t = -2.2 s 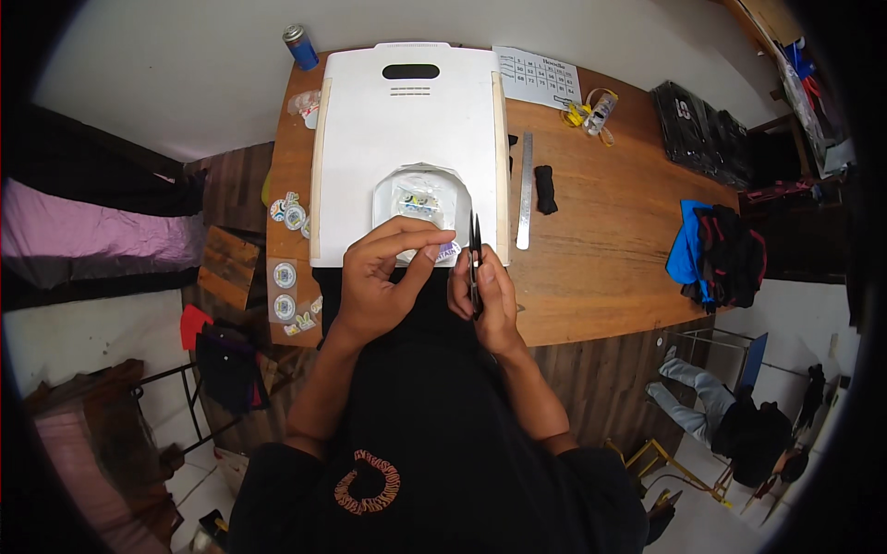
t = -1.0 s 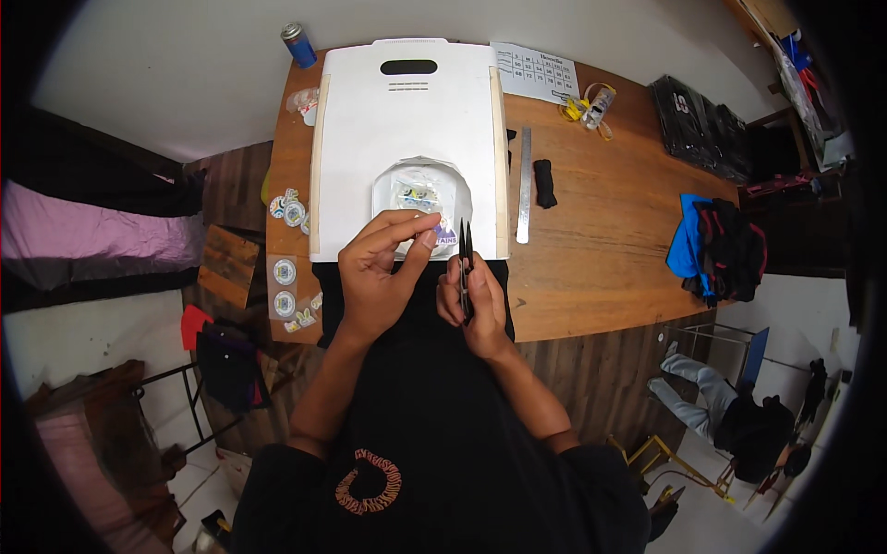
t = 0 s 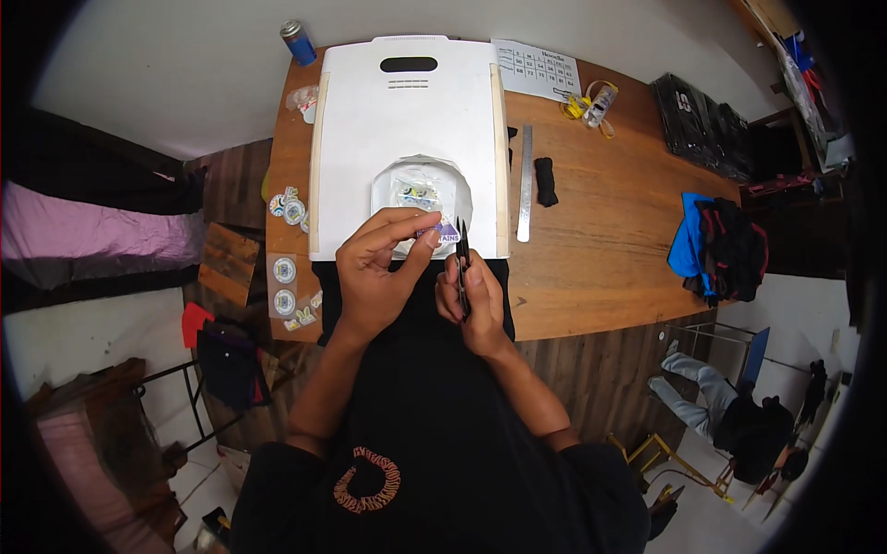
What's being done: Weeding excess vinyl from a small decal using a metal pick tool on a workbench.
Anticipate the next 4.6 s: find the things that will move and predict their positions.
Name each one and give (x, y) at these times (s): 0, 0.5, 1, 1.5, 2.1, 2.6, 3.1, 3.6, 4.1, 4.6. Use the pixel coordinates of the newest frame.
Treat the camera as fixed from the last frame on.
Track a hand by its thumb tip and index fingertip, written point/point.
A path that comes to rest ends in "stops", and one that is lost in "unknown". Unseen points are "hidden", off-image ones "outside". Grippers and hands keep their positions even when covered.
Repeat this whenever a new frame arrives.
black thread snips: (463, 256) (463, 257) (462, 257) (463, 256) (476, 241) (473, 257) (463, 265) stops
right hand: (471, 261)/(445, 279) (468, 263)/(443, 277) (467, 264)/(443, 277) (466, 263)/(444, 278) (448, 248)/(453, 241) (475, 260)/(449, 263) (471, 270)/(442, 279) (468, 273)/(445, 283) unknown

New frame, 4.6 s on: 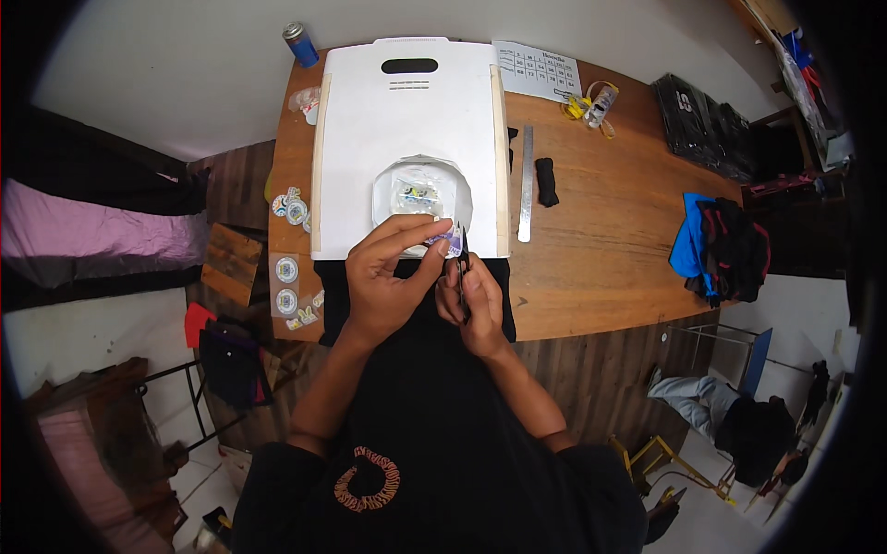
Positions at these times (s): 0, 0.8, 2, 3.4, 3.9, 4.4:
black thread snips: (463, 263) (462, 261) (474, 197) (432, 284) (478, 258) (450, 255)
small purple and yellow decal: (449, 238) (447, 239) (426, 193) (384, 265) (427, 251) (423, 228)
left hand: (439, 243)/(443, 216) (436, 242)/(439, 213) (418, 199)/(417, 171) (371, 271)/(369, 248) (414, 253)/(415, 233) (412, 233)/(410, 207)
right hand: (466, 269)/(444, 280) (463, 266)/(443, 280) (431, 195)/(435, 187) (386, 267)/(393, 264) (434, 248)/(436, 243) (461, 256)/(429, 256)

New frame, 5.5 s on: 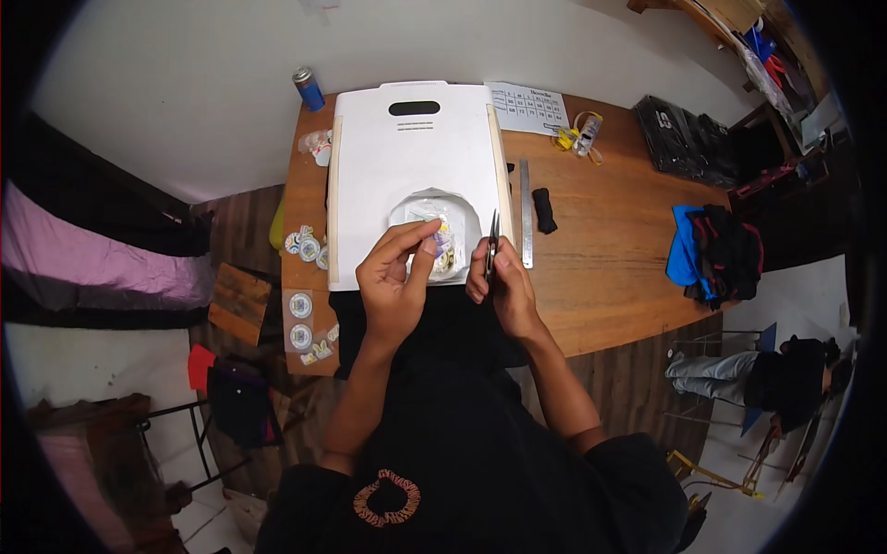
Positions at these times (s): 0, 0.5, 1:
black thread snips: (492, 247) (506, 249) (490, 281)
small purple and yellow decal: (439, 238) (457, 253) (463, 241)
left hand: (427, 238)/(433, 216) (438, 255)/(444, 234) (440, 247)/(448, 221)
right hand: (498, 244)/(469, 252) (466, 247)/(464, 246) (503, 287)/(480, 298)

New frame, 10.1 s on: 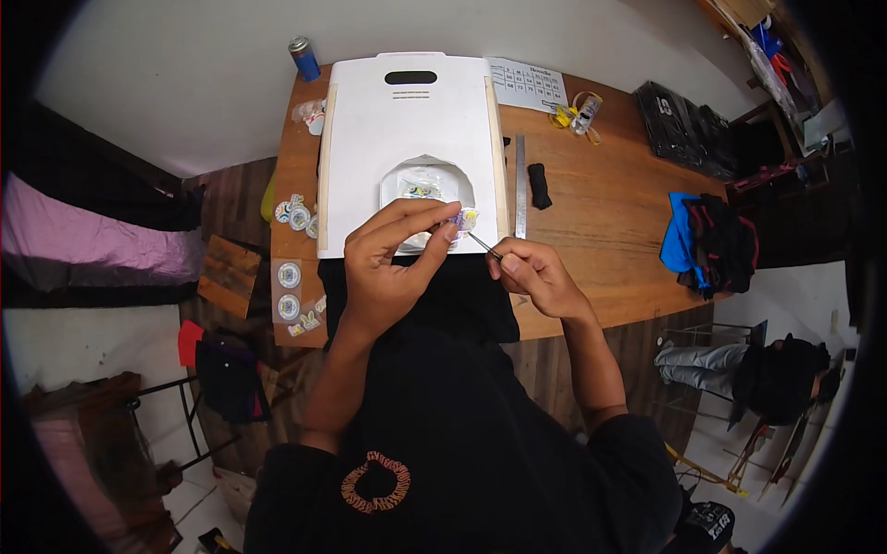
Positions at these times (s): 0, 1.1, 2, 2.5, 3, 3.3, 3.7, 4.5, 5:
black thread snips: (493, 252) (495, 252) (494, 261) (494, 263) (495, 263) (496, 261) (493, 249) (489, 214) (481, 216)
small purple and yellow decal: (463, 219) (461, 217) (466, 233) (466, 236) (466, 236) (465, 236) (464, 223) (452, 176) (448, 174)
right hand: (503, 253)/(491, 272) (506, 253)/(487, 270) (501, 258)/(492, 283) (502, 259)/(494, 283) (502, 260)/(495, 282) (501, 261)/(494, 280) (501, 250)/(493, 266) (498, 215)/(487, 238) (486, 215)/(472, 235)

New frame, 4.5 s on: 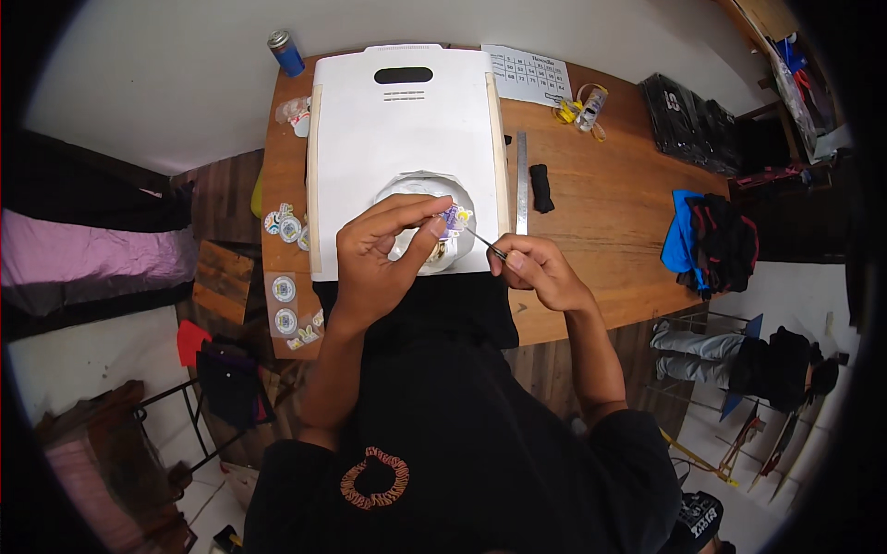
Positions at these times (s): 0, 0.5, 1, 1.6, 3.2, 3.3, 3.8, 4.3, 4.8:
left hand: (434, 222)/(441, 195) (435, 223)/(432, 193) (438, 227)/(438, 199) (436, 225)/(436, 196) (438, 230)/(451, 206) stops

